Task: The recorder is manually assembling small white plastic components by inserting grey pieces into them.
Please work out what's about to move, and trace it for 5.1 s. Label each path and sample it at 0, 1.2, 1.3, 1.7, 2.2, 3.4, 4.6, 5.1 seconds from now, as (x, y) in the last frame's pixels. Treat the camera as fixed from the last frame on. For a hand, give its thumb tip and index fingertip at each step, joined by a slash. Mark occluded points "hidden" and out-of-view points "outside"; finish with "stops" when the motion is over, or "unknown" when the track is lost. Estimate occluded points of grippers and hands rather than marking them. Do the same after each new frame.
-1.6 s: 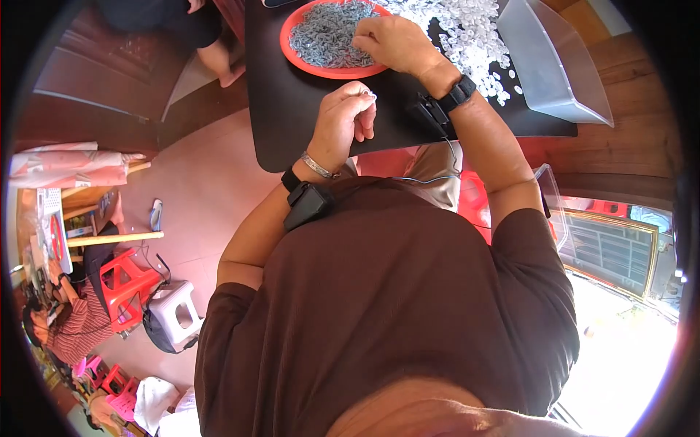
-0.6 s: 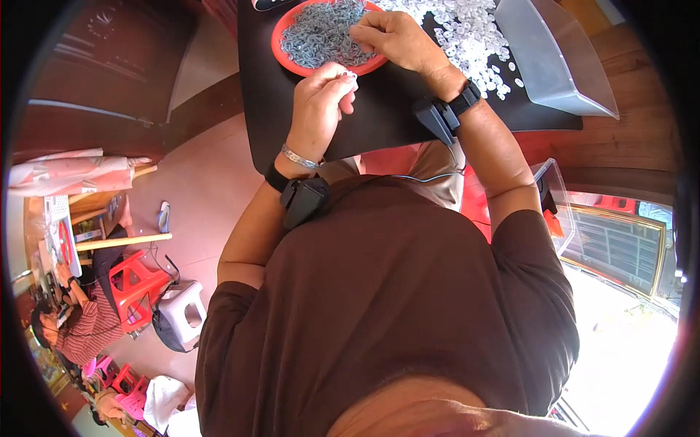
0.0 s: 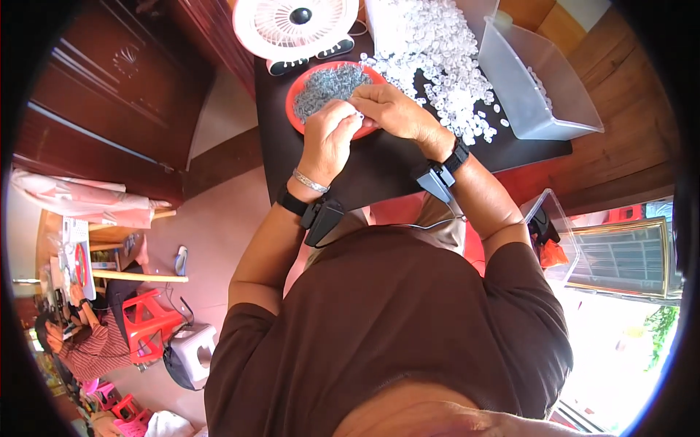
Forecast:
small white plastic piece: (360, 115) (350, 111) (353, 114) (362, 121) (363, 126) (358, 132) (357, 130) (352, 135)
tiny grey pin: hidden (353, 100) (356, 104) (361, 114) (360, 120) (360, 128) (359, 125) (354, 130)
left hand: (357, 116)/(356, 120) (347, 111)/(350, 126) (349, 115)/(352, 131) (358, 122)/(358, 138) (360, 128)/(358, 142) (354, 132)/(356, 150) (352, 132)/(363, 143) (347, 136)/(356, 146)
right hand: (351, 103)/(357, 115) (360, 100)/(357, 103) (362, 107)/(358, 109) (366, 111)/(365, 115) (367, 120)/(366, 120) (419, 98)/(420, 94) (375, 126)/(370, 124) (372, 136)/(368, 132)

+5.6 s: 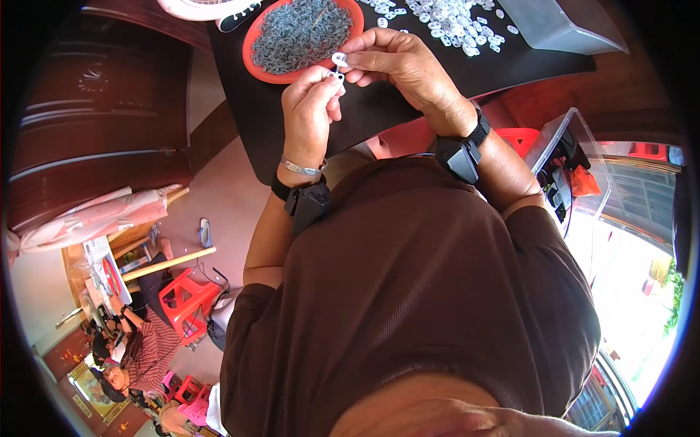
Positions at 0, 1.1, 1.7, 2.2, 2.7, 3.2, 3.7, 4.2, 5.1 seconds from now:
small white plastic piece: (340, 59) (341, 72) (344, 78) (347, 82) hidden hidden hidden hidden hidden
small white plastic piece: (405, 34) (405, 34) (405, 34) (405, 34) (405, 34) (405, 34) hidden hidden (369, 79)
left hand: (331, 76)/(341, 89) (337, 75)/(349, 87) (326, 76)/(342, 82) (329, 79)/(338, 101) (325, 83)/(341, 102) (290, 102)/(305, 107) (301, 103)/(314, 110) (305, 103)/(316, 112) (309, 98)/(319, 107)
right hand: (352, 58)/(345, 54) (353, 75)/(347, 71) (340, 97)/(337, 71) (340, 104)/(336, 77) (342, 103)/(338, 87) unknown

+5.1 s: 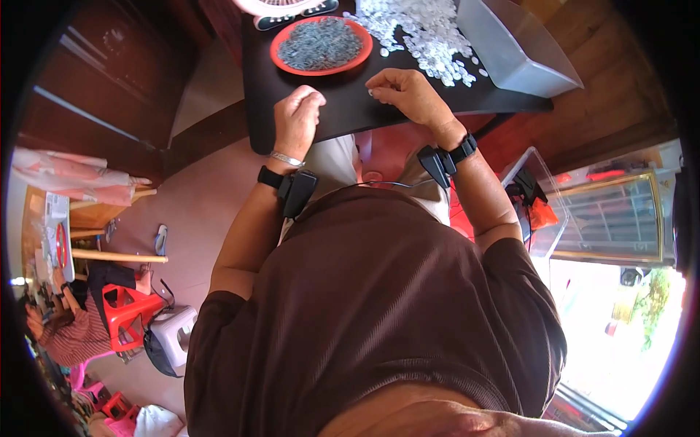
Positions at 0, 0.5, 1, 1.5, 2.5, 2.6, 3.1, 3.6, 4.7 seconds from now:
small white plastic piece: (371, 93) (364, 92) (357, 90) (342, 66) (315, 26) (314, 26) (317, 27) (337, 33) (339, 35)
left hand: (320, 96)/(324, 106) (344, 100)/(346, 111) (362, 96)/(368, 106) (326, 36)/(332, 49) (314, 33)/(322, 42) (314, 33)/(321, 41) (317, 34)/(324, 43) (335, 41)/(341, 51) (337, 42)/(344, 52)
right hand: (376, 94)/(374, 90) (351, 99)/(347, 94) (368, 90)/(362, 86) (350, 52)/(351, 46) (340, 55)/(341, 51) (338, 59)/(338, 54) (339, 48)/(338, 46) (346, 36)/(343, 36) (341, 35)/(336, 39)

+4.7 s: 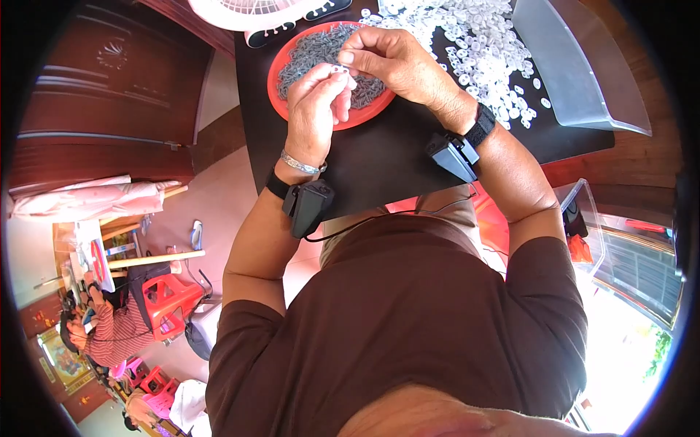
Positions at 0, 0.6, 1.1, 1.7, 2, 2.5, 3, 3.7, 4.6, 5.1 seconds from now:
small white plastic piece: (339, 70) (340, 68) (322, 66) (331, 68) (335, 69) (332, 69) (331, 70) (332, 71) (343, 74) (345, 75)
small white plastic piece: (418, 78) (418, 78) (418, 78) (429, 81) (377, 41) (348, 67) (347, 67) (351, 65) (353, 58) (350, 66)
left hand: (341, 72)/(352, 85) (341, 73)/(351, 86) (322, 69)/(332, 80) unknown
right hand: (345, 58)/(341, 60) (344, 58)/(353, 61) (416, 34)/(420, 31) (417, 75)/(423, 64) (381, 35)/(371, 27) (357, 64)/(346, 57) (356, 70)/(342, 59) (356, 71)/(337, 57) (365, 58)/(347, 49) (361, 64)/(346, 55)

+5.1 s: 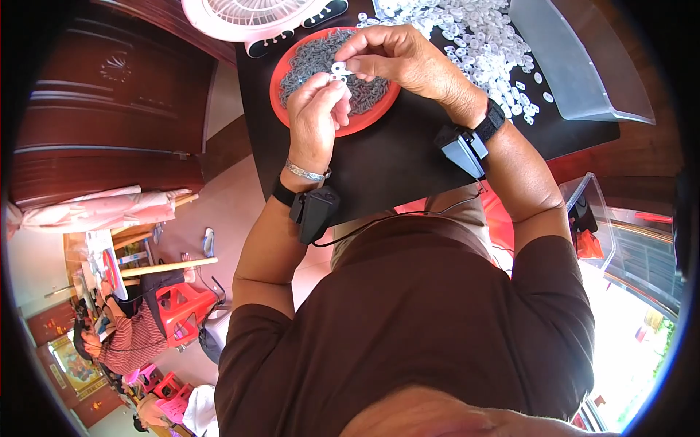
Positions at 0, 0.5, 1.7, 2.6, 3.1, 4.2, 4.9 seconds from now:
small white plastic piece: (340, 69) (340, 64) (337, 76) (339, 83) hidden hidden hidden
left hand: (339, 82)/(347, 94) (341, 83)/(348, 93) (327, 76)/(343, 86) (322, 81)/(340, 91) (323, 74)/(338, 82) (320, 71)/(335, 79) (329, 73)/(343, 84)
right hand: (353, 67)/(339, 59) (356, 63)/(340, 57) (341, 101)/(331, 70) (339, 100)/(334, 81) (340, 92)/(336, 74) (411, 37)/(409, 31) (422, 19)/(424, 21)

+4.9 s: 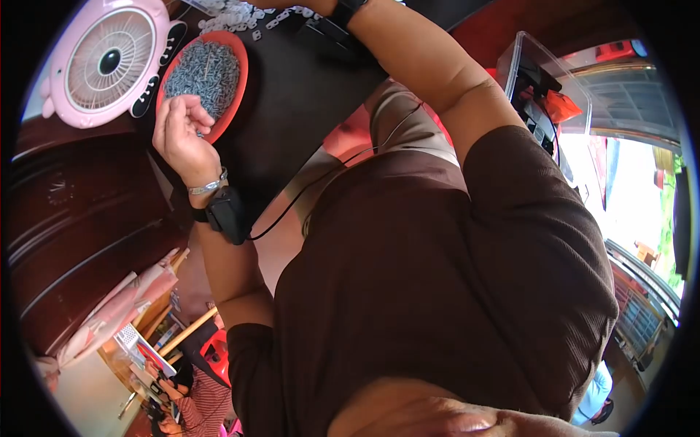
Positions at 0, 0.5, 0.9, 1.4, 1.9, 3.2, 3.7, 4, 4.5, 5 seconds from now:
small white plastic piece: hidden (210, 30) (199, 85) (193, 93) (188, 92) (179, 100) (190, 95) (183, 99) (190, 95) (194, 94)
tiny grey pin: hidden hidden hidden hidden hidden (197, 96) (196, 86) (195, 91) (192, 79) (193, 88)
left hand: (176, 99)/(194, 99) (193, 94)/(205, 94) (199, 87)/(216, 89) (189, 94)/(203, 97) (187, 96)/(199, 95) (176, 103)/(187, 102) (187, 97)/(199, 94) (179, 105)/(191, 100) (189, 97)/(201, 99) (195, 96)/(207, 102)
right hand: outside (209, 30)/(206, 35) (205, 80)/(197, 81) (231, 68)/(224, 62) (226, 76)/(223, 72) (202, 90)/(202, 89) (196, 85)/(205, 81) (201, 90)/(209, 87) (191, 74)/(192, 77) (191, 82)/(193, 84)

